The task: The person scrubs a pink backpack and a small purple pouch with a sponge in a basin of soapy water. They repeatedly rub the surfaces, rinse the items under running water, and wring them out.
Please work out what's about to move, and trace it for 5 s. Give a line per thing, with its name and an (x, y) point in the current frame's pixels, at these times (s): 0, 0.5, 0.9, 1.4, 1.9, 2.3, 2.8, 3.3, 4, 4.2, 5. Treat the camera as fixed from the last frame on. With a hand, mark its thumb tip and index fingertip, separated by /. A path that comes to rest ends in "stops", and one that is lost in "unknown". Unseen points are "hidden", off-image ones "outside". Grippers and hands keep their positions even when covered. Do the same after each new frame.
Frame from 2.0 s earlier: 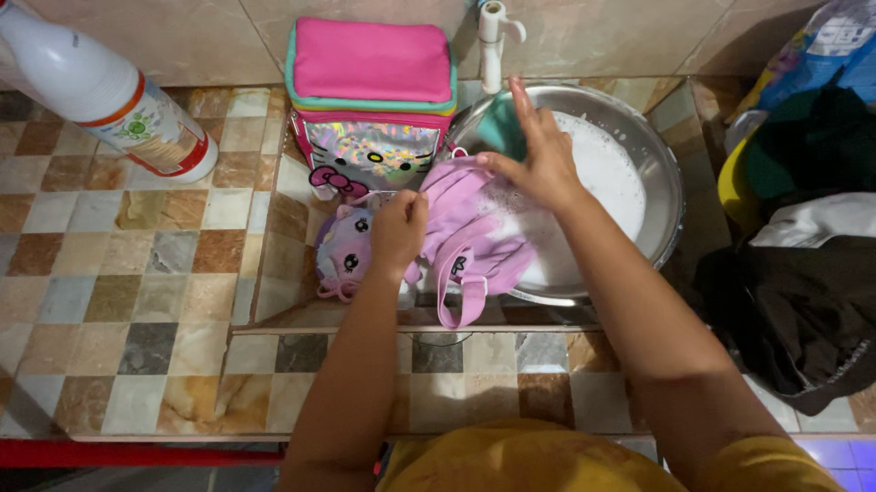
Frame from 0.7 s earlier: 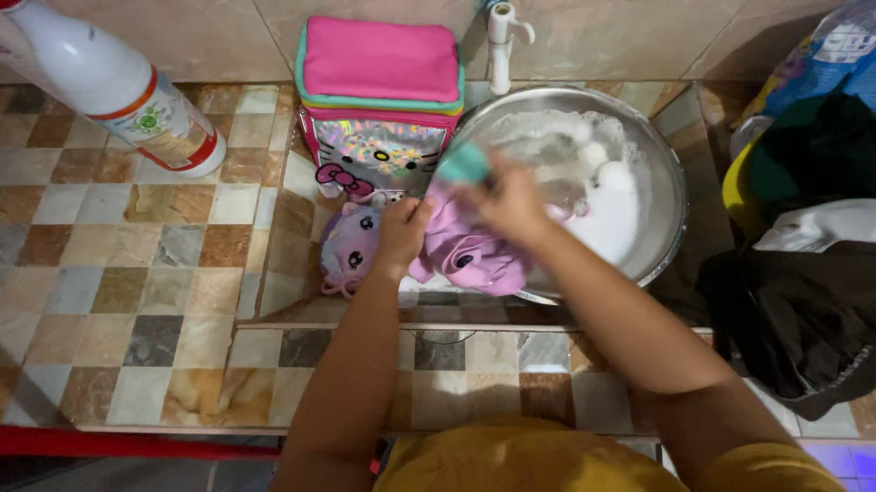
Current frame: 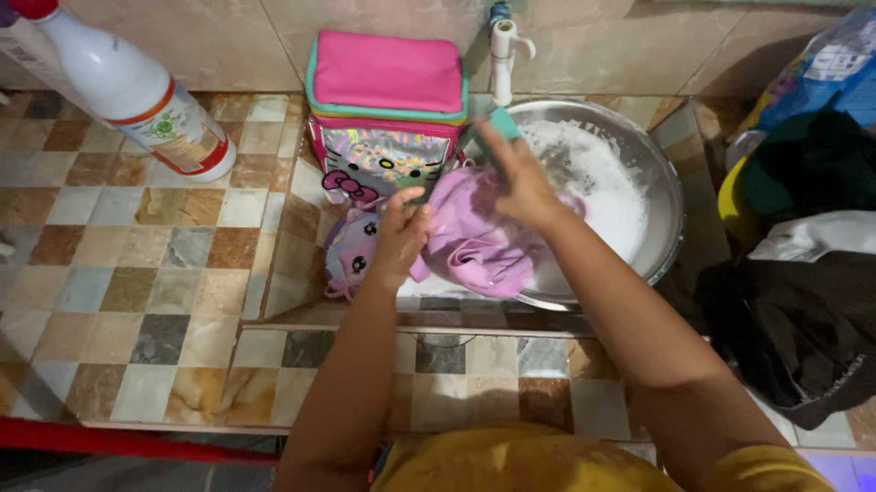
pink fabric backpack: (472, 232) (476, 225) (471, 236) (480, 248) (481, 247) (485, 237) (483, 227) stops
teal scrub brush: (495, 130) (559, 118) (486, 147) (439, 201) (458, 200) (472, 186) (512, 148) (532, 144) (515, 129) (510, 131) (557, 133)
left hand: (431, 209)/(429, 197) (433, 202)/(430, 204) (438, 205)/(431, 222) (429, 201)/(422, 196) (447, 211)/(451, 216) (441, 219)/(447, 225) (444, 208)/(439, 209) (446, 209)/(442, 197) (451, 219)/(444, 202) (451, 218)/(441, 203) (437, 202)/(437, 211)
right hand: (479, 196)/(482, 125) (533, 168)/(537, 149) (487, 196)/(507, 132) (452, 204)/(454, 170) (459, 211)/(463, 161) (457, 212)/(455, 167) (502, 181)/(511, 134) (505, 192)/(514, 190) (495, 169)/(505, 170) (486, 169)/(502, 171) (527, 157)/(565, 122)

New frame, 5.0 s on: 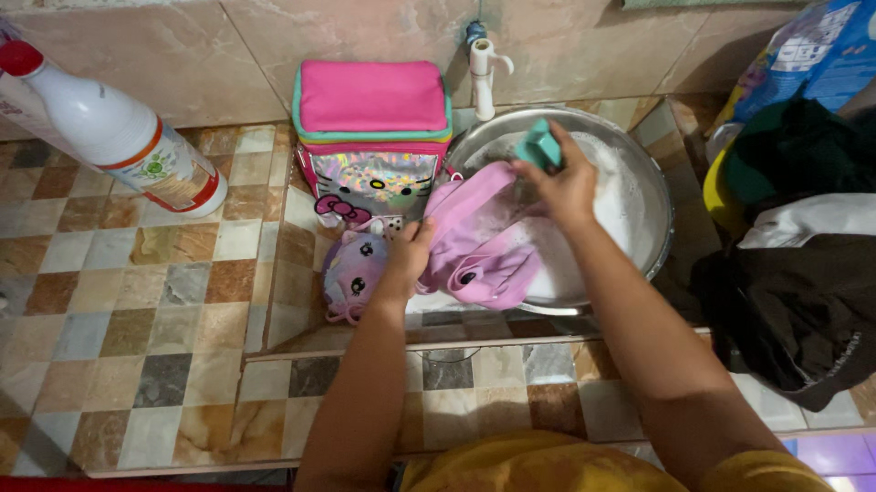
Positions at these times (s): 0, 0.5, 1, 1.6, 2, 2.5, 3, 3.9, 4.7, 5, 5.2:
pink fabric backpack: (475, 242) (475, 265) (475, 262) (469, 257) (470, 257) (476, 236) (476, 262) (472, 257) (476, 270) (471, 256) (474, 256)
teal scrub brush: (539, 148) (434, 210) (438, 206) (443, 179) (443, 182) (544, 163) (447, 202) (435, 198) (412, 222) (438, 193) (463, 212)
right hand: (512, 172)/(546, 136) (444, 227)/(439, 182) (440, 223)/(434, 171) (443, 218)/(451, 172) (443, 212)/(451, 162) (544, 179)/(563, 141) (440, 223)/(442, 171) (446, 218)/(441, 185) (431, 226)/(426, 181) (444, 220)/(442, 174) (457, 239)/(444, 194)

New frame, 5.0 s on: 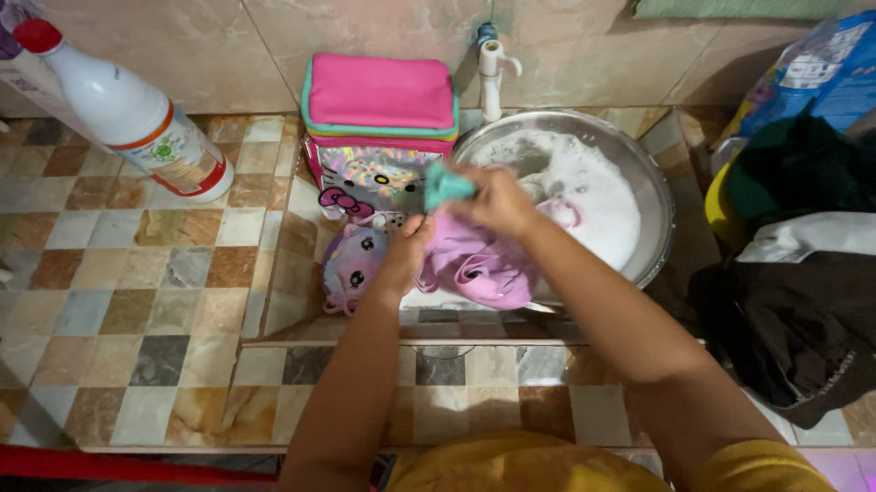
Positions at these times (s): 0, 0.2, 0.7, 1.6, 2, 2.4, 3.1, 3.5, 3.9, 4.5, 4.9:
pink fabric backpack: (475, 253) (479, 252) (478, 237) (476, 240) (473, 242) (478, 242) (478, 236) (475, 240) (477, 248) (483, 228) (479, 248)
teal scrub brush: (446, 187) (470, 207) (521, 188) (488, 173) (479, 186) (480, 178) (487, 179) (476, 207) (452, 213) (520, 153) (478, 184)
left hand: (432, 221)/(439, 231) (431, 220)/(439, 224) (433, 221)/(431, 237) (430, 222)/(426, 227) (432, 226)/(426, 229) (437, 233)/(431, 229) (423, 228)/(429, 219) (421, 232)/(427, 228) (421, 226)/(431, 223) (427, 226)/(435, 219) (432, 228)/(441, 207)
right hand: (451, 215)/(451, 168) (462, 235)/(452, 189) (515, 217)/(511, 178) (478, 200)/(484, 159) (465, 214)/(467, 177) (467, 210)/(469, 172) (472, 206)/(481, 170) (474, 221)/(468, 181) (463, 221)/(460, 181) (500, 176)/(526, 132) (469, 241)/(453, 183)

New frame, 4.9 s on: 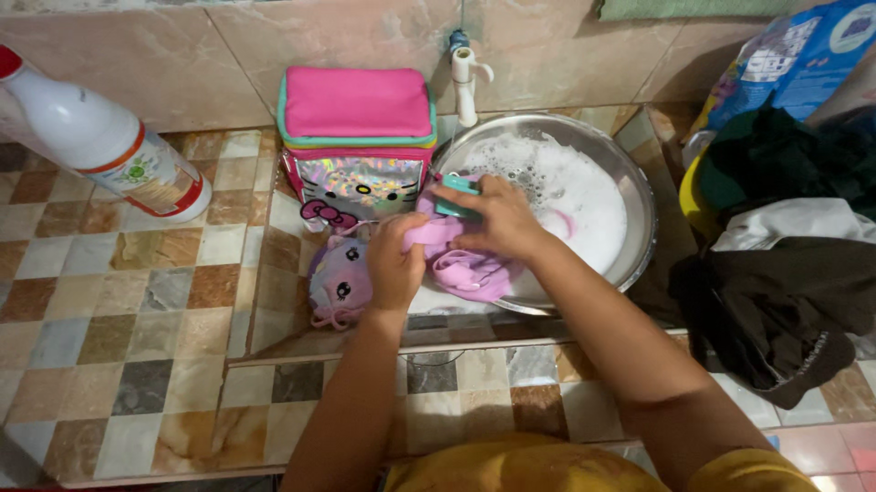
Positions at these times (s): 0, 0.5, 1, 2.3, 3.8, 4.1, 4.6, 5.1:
pink fabric backpack: (463, 257) (474, 242) (475, 236) (469, 256) (462, 260) (467, 252) (465, 251) (465, 244)
teal scrub brush: (457, 194) (553, 121) (556, 158) (436, 213) (420, 229) (432, 202) (430, 211) (463, 198)
left hand: (415, 240)/(422, 219) (428, 232)/(428, 202) (431, 227)/(424, 231) (413, 231)/(411, 226) stops
right hand: (452, 251)/(433, 194) (531, 163)/(539, 149) (549, 197)/(569, 126) (440, 238)/(431, 191) (444, 246)/(426, 205) (442, 227)/(432, 187) (443, 237)/(430, 192) (448, 233)/(442, 188)

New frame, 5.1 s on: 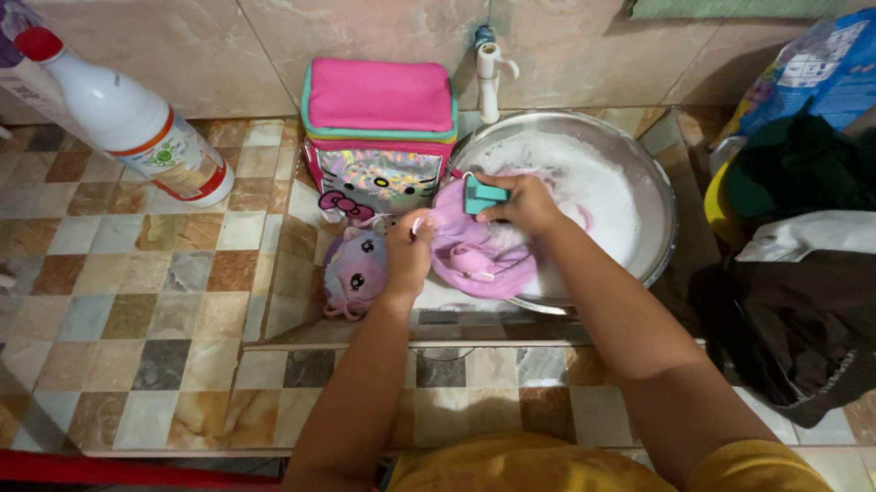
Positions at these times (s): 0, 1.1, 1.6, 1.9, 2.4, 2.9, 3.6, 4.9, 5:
pink fabric backpack: (479, 242) (484, 241) (480, 240) (488, 227) (497, 235) (501, 230) (477, 236) (489, 249) (489, 246)
teal scrub brush: (480, 195) (481, 188) (510, 187) (551, 191) (637, 106) (638, 110) (476, 170) (544, 171) (551, 166)
left hand: (428, 223)/(429, 216) (431, 222)/(432, 219) (448, 222)/(433, 209) (489, 297)/(491, 275) (490, 275)/(481, 270) (511, 251)/(502, 229) (455, 230)/(450, 239) (452, 240)/(444, 230) (457, 250)/(438, 218)
right hand: (464, 230)/(460, 184) (462, 216)/(461, 171) (514, 214)/(516, 167) (541, 255)/(529, 231) (603, 138)/(614, 141) (609, 131)/(610, 135) (484, 210)/(489, 148) (505, 220)/(510, 201) (502, 226)/(509, 197)

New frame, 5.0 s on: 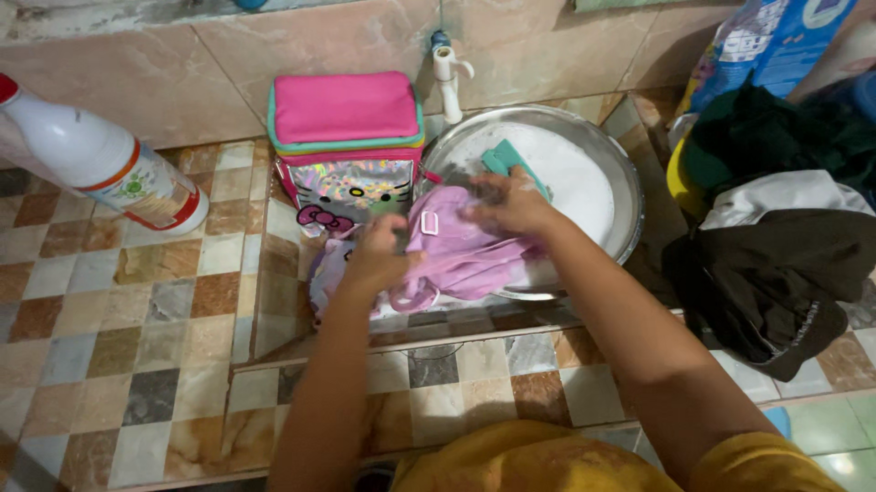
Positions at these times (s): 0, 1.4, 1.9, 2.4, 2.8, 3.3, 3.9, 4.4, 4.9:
pink fabric backpack: (458, 246) (455, 233) (463, 239) (453, 192) (457, 174) (470, 186) (473, 199) (451, 244) (448, 240)
teal scrub brush: (508, 161) (527, 177) (534, 194) (505, 215) (524, 123) (561, 132) (543, 147) (439, 200) (458, 196)
left hand: (426, 253)/(405, 224) (411, 242)/(400, 194) (456, 175)/(452, 175) (402, 151)/(423, 136) (406, 149)/(418, 118) (409, 204)/(410, 170) (444, 221)/(432, 202) (439, 234)/(431, 220) (430, 240)/(418, 227)
right hand: (468, 225)/(473, 196) (527, 206)/(527, 149) (489, 223)/(530, 226) (493, 175)/(475, 201) (490, 143)/(487, 147) (529, 148)/(527, 161) (523, 165)/(519, 175) (437, 224)/(441, 163) (444, 224)/(447, 178)

